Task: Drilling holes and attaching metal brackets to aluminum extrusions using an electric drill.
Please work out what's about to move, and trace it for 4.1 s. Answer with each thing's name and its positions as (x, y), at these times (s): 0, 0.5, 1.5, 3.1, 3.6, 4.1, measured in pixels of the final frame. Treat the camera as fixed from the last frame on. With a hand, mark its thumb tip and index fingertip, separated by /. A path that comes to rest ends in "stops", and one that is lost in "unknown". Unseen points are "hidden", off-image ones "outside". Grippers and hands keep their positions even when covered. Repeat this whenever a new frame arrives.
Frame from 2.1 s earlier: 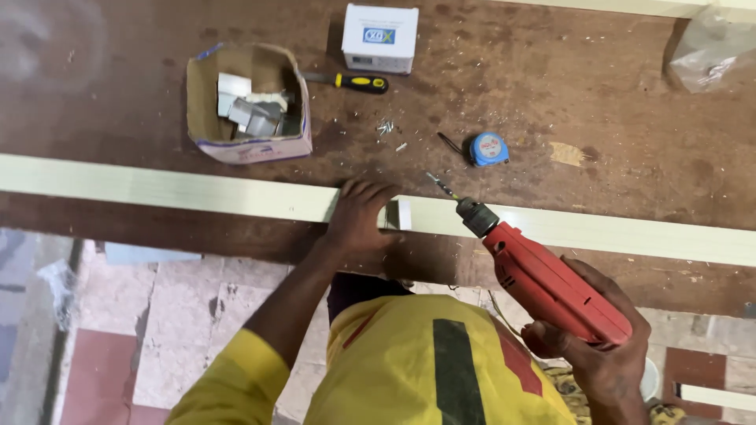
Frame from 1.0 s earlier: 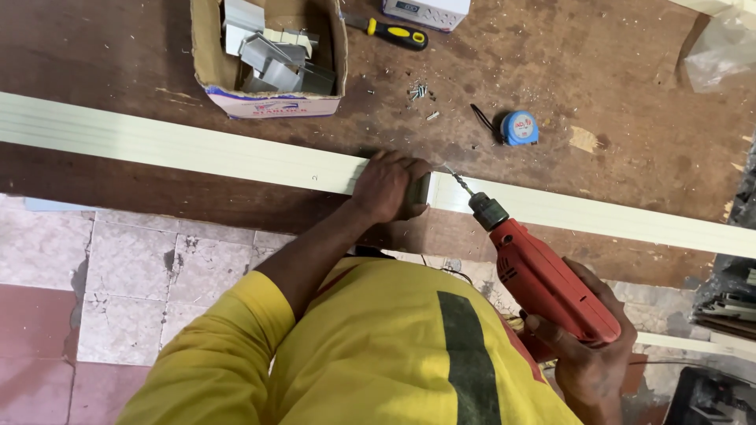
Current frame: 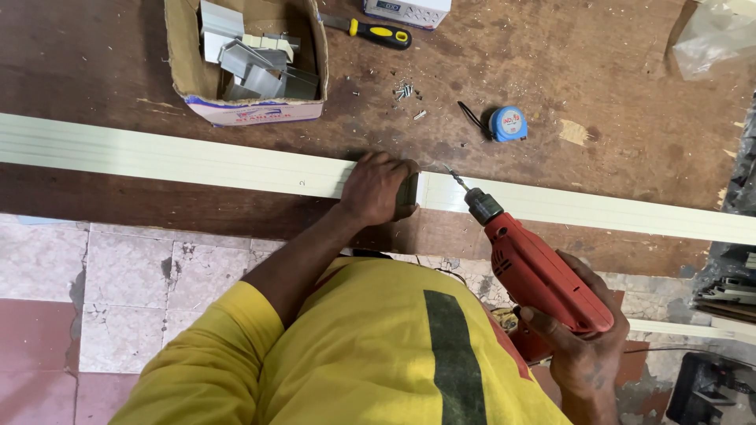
red electric drill: (541, 274) (541, 271) (500, 246) (473, 186) (471, 207) hidden
small metal screw: (446, 168) (445, 166) (424, 174) hidden hidden hidden
left hand: (413, 208)/(411, 169) (414, 209)/(410, 170) (407, 203)/(415, 166) (413, 217)/(415, 185) (394, 199)/(395, 185) (237, 145)/(222, 123)
right hand: (531, 310)/(560, 261) (528, 309)/(559, 260) (495, 284)/(517, 230) (473, 158)/(430, 121) (504, 240)/(471, 191) (496, 133)/(458, 111)

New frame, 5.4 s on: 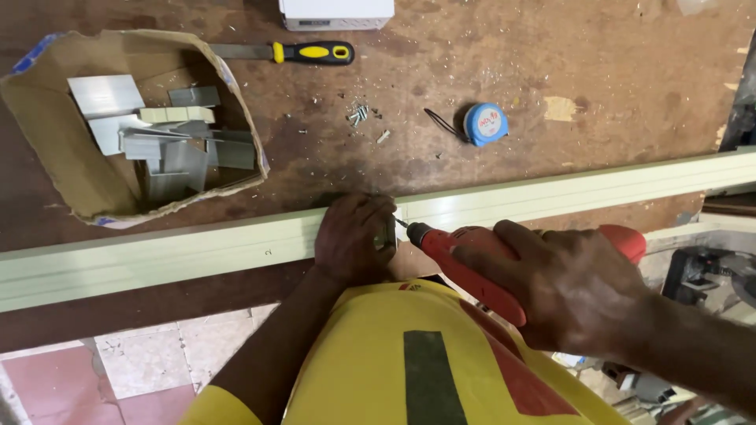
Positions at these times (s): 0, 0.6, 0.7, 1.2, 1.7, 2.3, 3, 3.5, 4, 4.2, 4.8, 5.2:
red electric drill: (472, 267) (486, 267) (488, 260) (483, 263) (483, 256) (474, 255) (474, 254) (454, 248) (539, 261) (535, 262) (470, 289) (474, 279)
left hand: (386, 239)/(392, 206) (397, 232)/(400, 196) (397, 231)/(400, 197) (400, 231)/(402, 197) (398, 230)/(398, 198) (393, 233)/(398, 199) (383, 220)/(389, 187) (389, 226)/(388, 192) (378, 223)/(385, 173) (388, 221)/(385, 175) stops
right hand: (486, 304)/(450, 236) (487, 317)/(466, 248) (487, 317)/(466, 245) (523, 301)/(470, 251) (537, 302)/(466, 240) (523, 295)/(454, 230) (507, 286)/(464, 219) (508, 285)/(459, 217) (543, 306)/(537, 230) (540, 304)/(536, 229) (498, 318)/(466, 261) (502, 328)/(473, 248)

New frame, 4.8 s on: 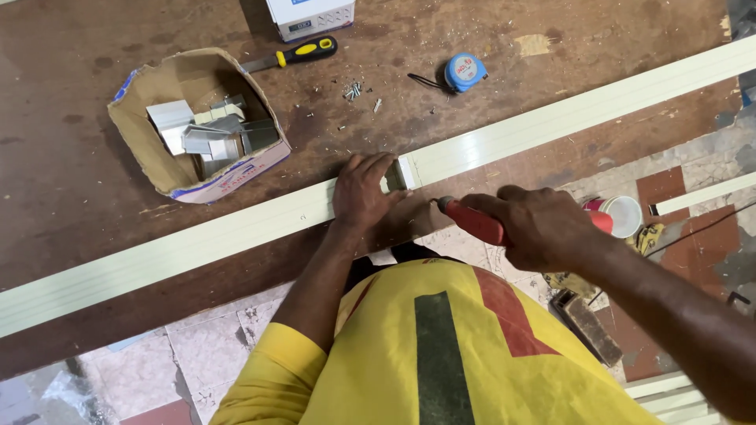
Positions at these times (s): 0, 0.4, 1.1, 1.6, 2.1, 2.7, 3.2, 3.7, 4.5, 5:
red electric drill: (477, 221) (481, 215) (480, 224) (480, 225) (513, 237) (490, 246) (490, 246) (496, 242) (525, 238) (531, 236)
left hand: (408, 198)/(392, 155) (403, 197)/(392, 155) (407, 197)/(394, 158) (407, 194)/(395, 157) (401, 202)/(395, 157) (399, 199)/(395, 155) (399, 198)/(393, 155) (399, 195)/(394, 155) (347, 100)/(336, 84) (343, 106)/(338, 98)
right hand: (508, 240)/(469, 197) (517, 252)/(474, 189) (503, 264)/(468, 201) (501, 267)/(469, 202) (521, 286)/(514, 221) (505, 289)/(496, 228) (507, 291)/(498, 228) (507, 284)/(498, 221) (532, 287)/(536, 222) (539, 289)/(541, 221)

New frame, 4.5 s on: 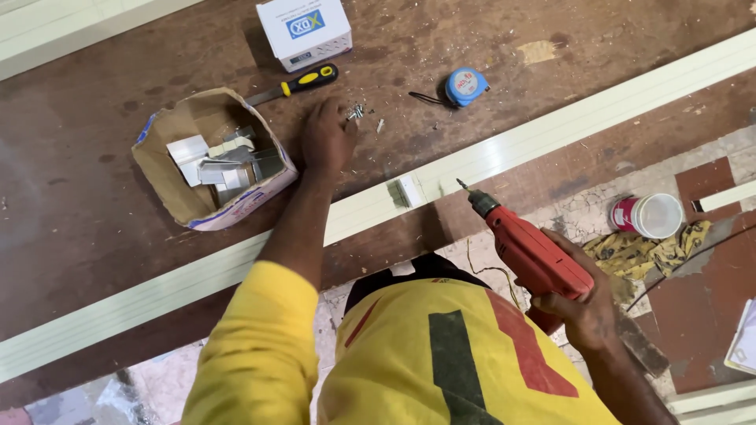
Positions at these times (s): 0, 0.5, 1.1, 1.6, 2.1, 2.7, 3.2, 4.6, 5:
red electric drill: (534, 254) (539, 252) (537, 250) (540, 252) (527, 254) (529, 251) (487, 250) (458, 236) (460, 241)
small metal screw: hidden hidden hidden hidden (416, 170) (407, 162) (414, 202) (399, 197) (402, 197)
left hand: (353, 124)/(341, 110) (351, 129)/(345, 122) (352, 129)/(343, 121) (375, 124)/(375, 127) (400, 160)/(408, 165) (402, 168)/(400, 165) (421, 216)/(398, 175) (411, 222)/(399, 187) (412, 222)/(400, 187)
right hand: (543, 305)/(546, 236) (549, 307)/(550, 235) (550, 306)/(545, 229) (555, 305)/(553, 230) (539, 309)/(537, 230) (534, 307)/(538, 228) (500, 297)/(489, 223) (468, 266)/(449, 208) (473, 271)/(452, 211)

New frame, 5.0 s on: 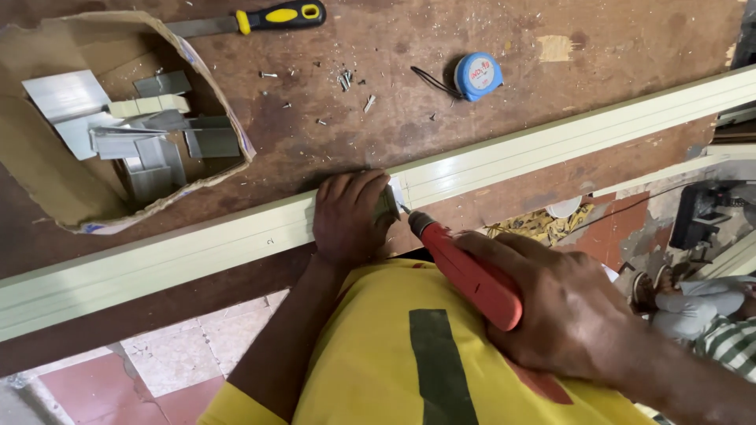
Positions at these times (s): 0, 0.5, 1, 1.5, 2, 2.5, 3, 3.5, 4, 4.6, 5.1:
red electric drill: (470, 274) (463, 277) (459, 273) (451, 262) (458, 248) (451, 227) (449, 222) (465, 220) (488, 225) (503, 242) (500, 257)
left hand: (393, 218)/(385, 177) (391, 214)/(385, 177) (395, 214)/(385, 179) (391, 210)/(380, 177) (402, 209)/(376, 176) (403, 214)/(376, 174) (388, 208)/(377, 177) (388, 211)/(378, 178) (388, 209)/(377, 173) (386, 204)/(376, 165) (369, 209)/(365, 157)
right hand: (484, 313)/(462, 234) (470, 317)/(452, 233) (464, 308)/(443, 227) (459, 307)/(443, 234) (475, 293)/(449, 212) (474, 281)/(427, 189) (467, 279)/(431, 190) (487, 272)/(449, 185) (509, 281)/(486, 188) (512, 301)/(502, 207) (506, 319)/(503, 224)

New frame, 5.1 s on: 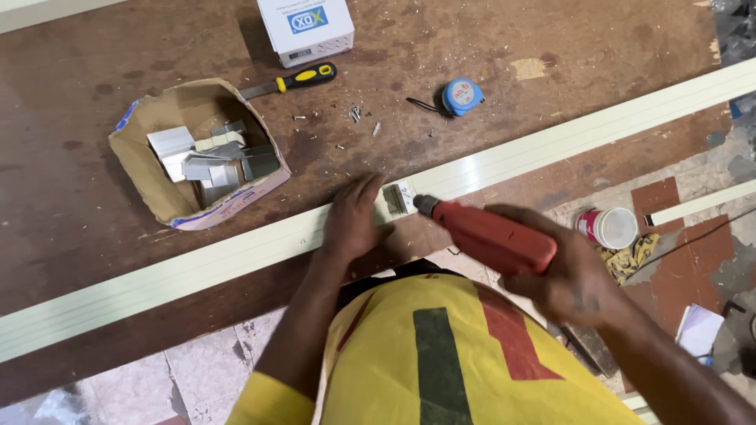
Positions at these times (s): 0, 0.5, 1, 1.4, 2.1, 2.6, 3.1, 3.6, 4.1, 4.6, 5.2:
red electric drill: (493, 236) (426, 248) (410, 249) (412, 252) (524, 281) (544, 261) (529, 250) (530, 246) (526, 244) (501, 257) (433, 250)
left hand: (388, 223)/(380, 177) (367, 232)/(356, 188) (367, 232)/(357, 187) (368, 232)/(357, 187) (413, 184)/(411, 180) (403, 184)/(402, 177) (408, 187)/(407, 178) (403, 181)/(400, 173) (414, 173)/(411, 170) (366, 176)/(357, 172) (354, 190)/(346, 191)
right hand: (504, 289)/(492, 210) (428, 291)/(434, 223) (417, 297)/(428, 227) (420, 300)/(430, 232) (507, 316)/(547, 272) (532, 294)/(566, 251) (523, 288)/(548, 236) (524, 286)/(547, 234) (523, 283)/(546, 230) (498, 299)/(522, 240) (433, 294)/(454, 239)

